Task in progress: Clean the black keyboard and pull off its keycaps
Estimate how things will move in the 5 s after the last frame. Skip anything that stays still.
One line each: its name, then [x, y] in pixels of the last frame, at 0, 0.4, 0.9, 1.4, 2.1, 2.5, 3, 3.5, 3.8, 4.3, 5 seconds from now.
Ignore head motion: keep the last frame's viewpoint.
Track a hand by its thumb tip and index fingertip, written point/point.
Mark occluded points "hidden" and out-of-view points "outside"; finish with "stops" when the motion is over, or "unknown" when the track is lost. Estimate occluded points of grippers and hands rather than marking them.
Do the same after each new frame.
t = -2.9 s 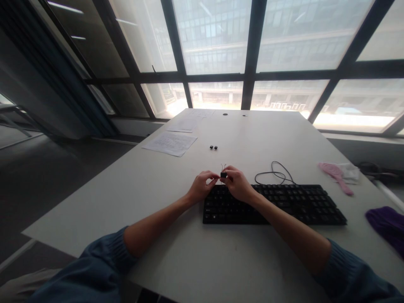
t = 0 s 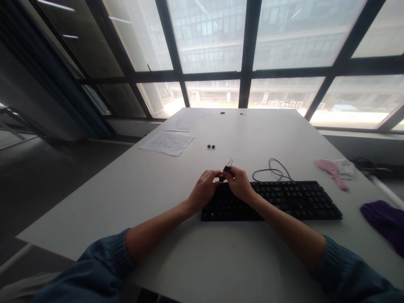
black keycap: [222, 178] [224, 177] [213, 157] [217, 148] stops
left hand: [218, 182]/[223, 176] [221, 182]/[226, 178] [213, 158]/[213, 156] [216, 148]/[218, 146] [216, 148]/[217, 143] [211, 145]/[214, 140] [216, 179]/[225, 176] [217, 180]/[225, 178] [217, 180]/[225, 179] [217, 180]/[225, 180] [227, 183]/[228, 183]
right hand: [223, 172]/[223, 176] [224, 171]/[225, 176] [225, 170]/[224, 175] [224, 171]/[224, 174] [224, 171]/[224, 175] [226, 168]/[226, 172] [227, 172]/[231, 178] [226, 173]/[230, 178] [225, 175]/[228, 180] [224, 180]/[225, 185] [226, 179]/[228, 185]

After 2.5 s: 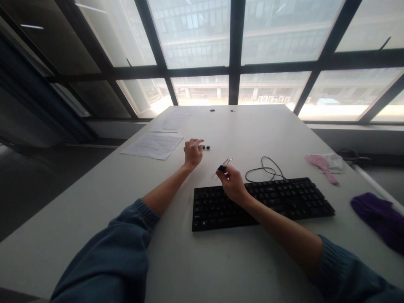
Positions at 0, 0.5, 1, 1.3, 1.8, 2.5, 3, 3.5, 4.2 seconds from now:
black wire keycap puller: [222, 169] [221, 171] [220, 172] [219, 173] [217, 181] [219, 180] [223, 176] [221, 177] [226, 170]
left hand: [200, 146]/[203, 141] [207, 183]/[217, 180] [208, 184]/[217, 182] [208, 185]/[217, 183] [208, 185]/[217, 184] [219, 187]/[220, 187] [220, 187]/[221, 185] [217, 187]/[220, 185] [219, 187]/[223, 184]
right hand: [217, 171]/[218, 176] [218, 176]/[223, 182] [217, 177]/[222, 182] [216, 179]/[220, 184] [216, 185]/[217, 190] [218, 183]/[220, 190] [219, 178]/[224, 186] [218, 179]/[222, 186] [221, 173]/[224, 180]

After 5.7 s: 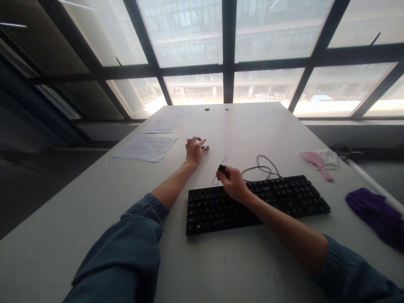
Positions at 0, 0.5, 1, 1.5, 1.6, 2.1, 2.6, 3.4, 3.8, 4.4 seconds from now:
black wire keycap puller: [222, 169] [217, 174] [220, 173] [220, 173] [219, 175] [219, 179] [219, 181] [223, 175] [223, 173] [225, 170]
left hand: [206, 148]/[206, 140] [207, 174]/[212, 171] [212, 185]/[219, 185] [212, 185]/[219, 185] [213, 186]/[218, 187] [215, 191]/[218, 189] [220, 188]/[222, 190] [217, 188]/[220, 183] [214, 188]/[217, 178] [215, 187]/[221, 184]
right hand: [217, 172]/[218, 177] [215, 177]/[219, 183] [217, 178]/[222, 184] [217, 178]/[222, 184] [217, 180]/[221, 186] [217, 184]/[217, 189] [217, 184]/[220, 191] [218, 179]/[222, 186] [219, 177]/[222, 184] [220, 174]/[224, 182]

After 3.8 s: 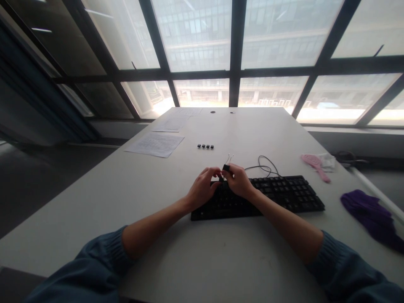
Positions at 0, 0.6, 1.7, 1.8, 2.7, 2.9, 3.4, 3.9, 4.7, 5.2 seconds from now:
black wire keycap puller: [227, 168] [228, 166] [227, 166] [227, 165] [231, 164] [234, 162] [230, 165] [229, 168] [229, 172] [228, 173]
black keycap: [221, 178] [222, 178] [216, 148] stops
left hand: [217, 182]/[221, 173] [219, 181]/[224, 178] [216, 150]/[217, 148] [216, 149]/[217, 147] [215, 144]/[217, 138] [218, 156]/[224, 155] [217, 180]/[228, 176] [219, 181]/[229, 179] [229, 184]/[229, 182] [228, 181]/[231, 182]
right hand: [222, 171]/[224, 178] [223, 169]/[226, 177] [224, 168]/[227, 175] [224, 168]/[226, 175] [226, 166]/[227, 172] [230, 163]/[229, 168] [228, 169]/[230, 175] [228, 172]/[231, 178] [227, 176]/[229, 181] [228, 176]/[228, 181]

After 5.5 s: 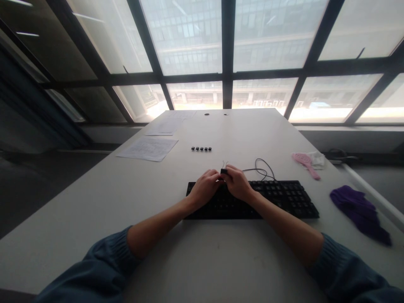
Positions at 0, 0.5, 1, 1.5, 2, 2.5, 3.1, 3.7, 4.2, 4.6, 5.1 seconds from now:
black wire keycap puller: [224, 172] [226, 170] [229, 165] [231, 164] [230, 165] [229, 165] [229, 165] [229, 165] [232, 166] [229, 169] [228, 170]
black keycap: hidden [222, 179] [224, 178] [217, 167] [214, 147] stops
left hand: [223, 181]/[224, 182] [221, 180]/[225, 179] [222, 181]/[226, 178] [217, 170]/[218, 167] [213, 150]/[214, 148] [213, 150]/[214, 147] [213, 150]/[214, 146] [213, 147]/[213, 143] [222, 171]/[230, 172] [220, 179]/[229, 177] [221, 179]/[228, 178]
right hand: [223, 174]/[227, 181] [223, 172]/[226, 179] [226, 169]/[227, 175] [226, 167]/[226, 172] [226, 168]/[226, 173] [226, 168]/[226, 173] [226, 168]/[226, 173] [226, 168]/[226, 173] [229, 168]/[228, 175] [227, 172]/[227, 178] [227, 173]/[226, 178]

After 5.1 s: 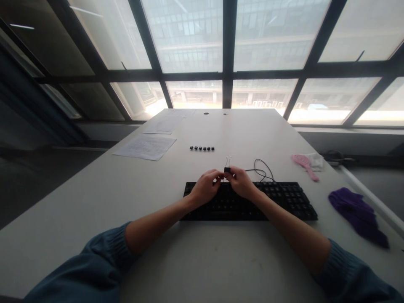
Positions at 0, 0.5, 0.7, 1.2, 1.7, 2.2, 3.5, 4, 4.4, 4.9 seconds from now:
black wire keycap puller: [227, 170] [225, 174] [223, 176] [227, 175] [226, 176] [229, 172] [234, 166] [232, 166] [236, 165] [237, 164]
black keycap: hidden hidden hidden hidden hidden [225, 181] [217, 144] [218, 147] stops
left hand: [219, 180]/[227, 179] [218, 181]/[224, 183] [219, 181]/[225, 182] [223, 185]/[227, 185] [226, 184]/[227, 185] [225, 181]/[227, 181] [217, 146]/[218, 145] [217, 149]/[219, 146] [218, 147]/[219, 142] [223, 177]/[232, 176]
right hand: [225, 174]/[225, 179] [224, 178]/[225, 184] [223, 180]/[225, 185] [225, 178]/[229, 184] [225, 178]/[228, 185] [226, 174]/[230, 182] [230, 169]/[230, 174] [229, 169]/[229, 175] [231, 167]/[231, 173] [234, 167]/[234, 173]

